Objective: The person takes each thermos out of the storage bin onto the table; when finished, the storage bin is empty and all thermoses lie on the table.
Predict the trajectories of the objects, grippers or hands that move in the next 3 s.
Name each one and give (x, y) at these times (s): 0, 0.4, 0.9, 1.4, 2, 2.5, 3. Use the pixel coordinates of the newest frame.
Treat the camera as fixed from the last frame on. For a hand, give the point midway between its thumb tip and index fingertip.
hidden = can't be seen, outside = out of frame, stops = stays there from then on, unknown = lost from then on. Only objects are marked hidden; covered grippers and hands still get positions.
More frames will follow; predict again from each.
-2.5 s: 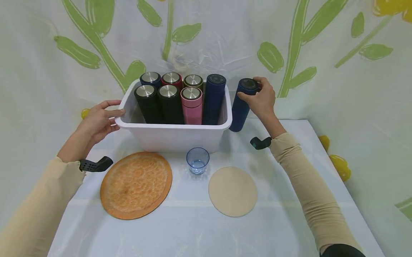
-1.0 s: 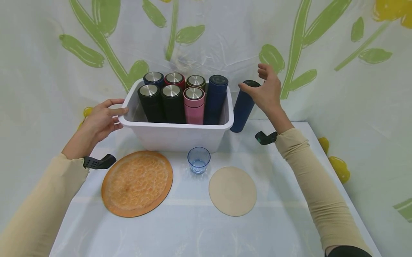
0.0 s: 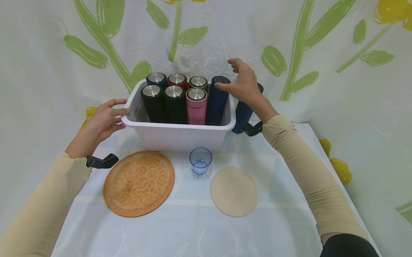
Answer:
navy blue thermos: (218, 103) (218, 103) (216, 102) (217, 102) (216, 102) (218, 92) (220, 80)
right hand: (221, 71) (216, 76) (214, 82) (214, 82) (215, 81) (216, 69) (217, 54)

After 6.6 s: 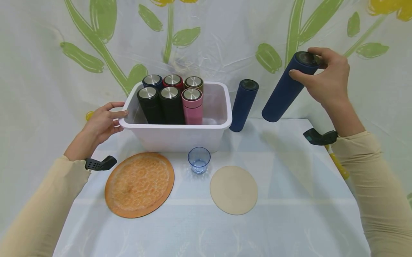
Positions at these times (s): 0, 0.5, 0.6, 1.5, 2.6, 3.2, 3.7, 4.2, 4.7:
navy blue thermos: (288, 88) (280, 94) (279, 96) (270, 106) stops
right hand: (300, 58) (291, 68) (290, 70) (277, 84) (280, 72) (260, 70) (239, 75) (223, 79) (210, 84)

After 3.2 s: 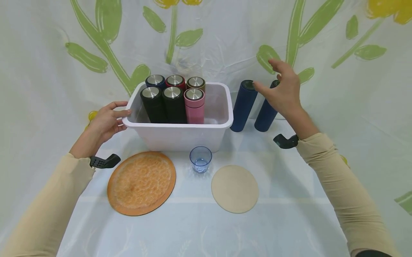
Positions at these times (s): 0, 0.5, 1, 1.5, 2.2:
right hand: (261, 71) (240, 76) (225, 80) (212, 84) (199, 93)

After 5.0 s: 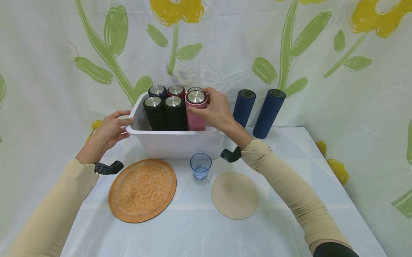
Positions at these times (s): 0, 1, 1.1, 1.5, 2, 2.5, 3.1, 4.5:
pink thermos: (196, 113) (201, 100) (202, 99) (208, 89) (223, 83) (238, 81) (258, 86) (286, 109)
right hand: (193, 100) (201, 81) (203, 79) (210, 69) (228, 63) (247, 60) (270, 66) (298, 90)

